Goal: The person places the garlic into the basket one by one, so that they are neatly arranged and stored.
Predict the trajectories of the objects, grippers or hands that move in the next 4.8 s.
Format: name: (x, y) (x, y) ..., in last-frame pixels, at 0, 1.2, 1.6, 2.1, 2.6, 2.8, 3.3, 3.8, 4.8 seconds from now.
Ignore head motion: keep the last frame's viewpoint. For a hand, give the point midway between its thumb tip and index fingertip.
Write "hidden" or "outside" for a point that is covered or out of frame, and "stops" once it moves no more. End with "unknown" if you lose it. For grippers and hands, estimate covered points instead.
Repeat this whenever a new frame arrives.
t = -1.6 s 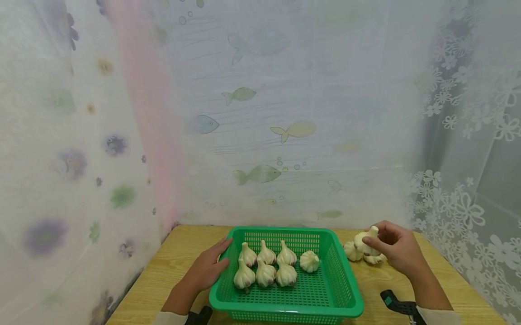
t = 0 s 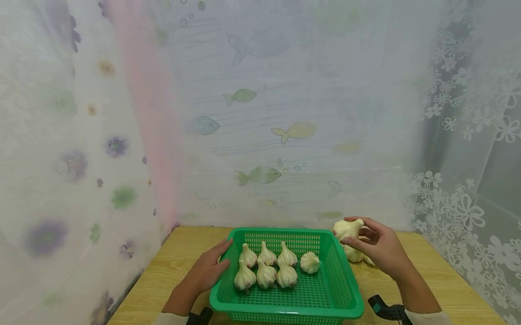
white garlic bulb: (346, 230) (312, 245) (308, 253) (307, 260) (307, 267) (307, 268) (307, 272) (307, 275) (306, 277)
right hand: (343, 228) (313, 248) (305, 253) (307, 261) (306, 266) (304, 267) (302, 266) (303, 267) (301, 244)

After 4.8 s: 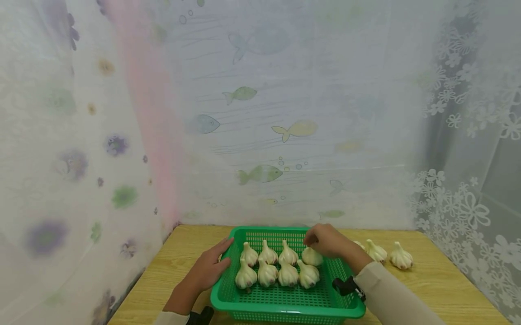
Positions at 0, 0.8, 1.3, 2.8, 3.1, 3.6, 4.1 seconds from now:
right hand: (305, 246) (310, 238) (321, 231) (357, 240) (356, 241) (350, 246) (348, 250)

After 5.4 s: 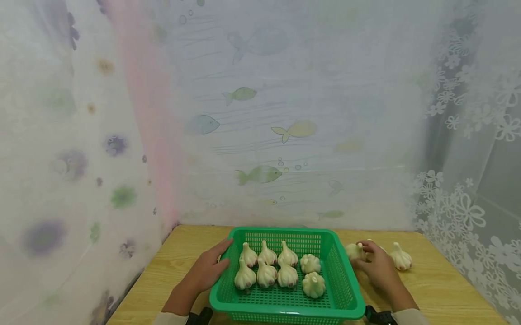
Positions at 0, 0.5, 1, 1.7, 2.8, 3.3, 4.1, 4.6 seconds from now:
white garlic bulb: (355, 252) (357, 242) (356, 229) (334, 225) (297, 239) (278, 250) (251, 275) (240, 281)
right hand: (351, 250) (353, 239) (351, 227) (330, 222) (294, 240) (276, 250) (249, 272) (238, 278)

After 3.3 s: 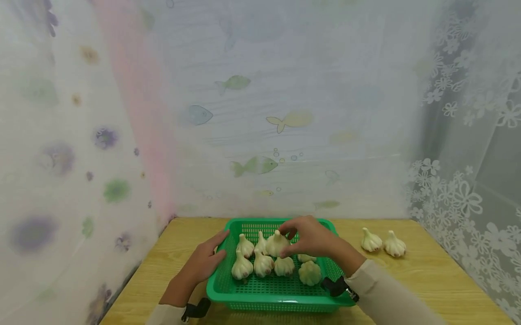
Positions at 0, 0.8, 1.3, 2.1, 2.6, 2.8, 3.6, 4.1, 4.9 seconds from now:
white garlic bulb: (277, 245) (249, 270) (239, 277) (236, 284) stops
right hand: (275, 244) (247, 268) (236, 274) (235, 283) (234, 286) (235, 284) (243, 262) (275, 247) (341, 224)

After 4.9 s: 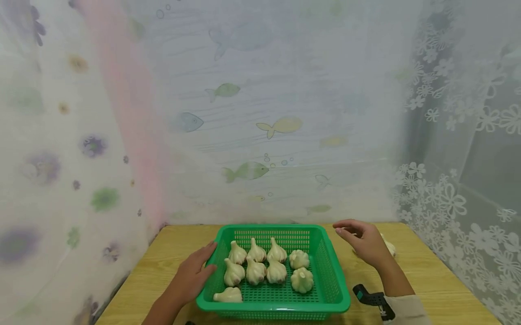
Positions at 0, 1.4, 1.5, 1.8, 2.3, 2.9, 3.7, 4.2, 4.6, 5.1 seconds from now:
white garlic bulb: hidden (361, 243) (359, 244) (357, 245) (356, 245) (356, 246) (350, 236) (346, 230) (342, 225) (328, 218)
right hand: (333, 229) (355, 241) (353, 241) (353, 242) (353, 243) (352, 244) (349, 235) (346, 229) (342, 223) (327, 217)

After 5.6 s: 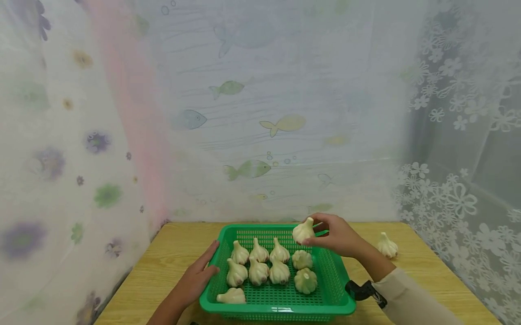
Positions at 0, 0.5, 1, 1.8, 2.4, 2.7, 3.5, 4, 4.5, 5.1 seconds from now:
white garlic bulb: (304, 232) (283, 250) (271, 272) (258, 291) (257, 293) (258, 294) (263, 295) stops
right hand: (301, 231) (280, 250) (267, 271) (254, 287) (253, 291) (253, 292) (260, 285) (273, 270) (298, 249) (333, 232)

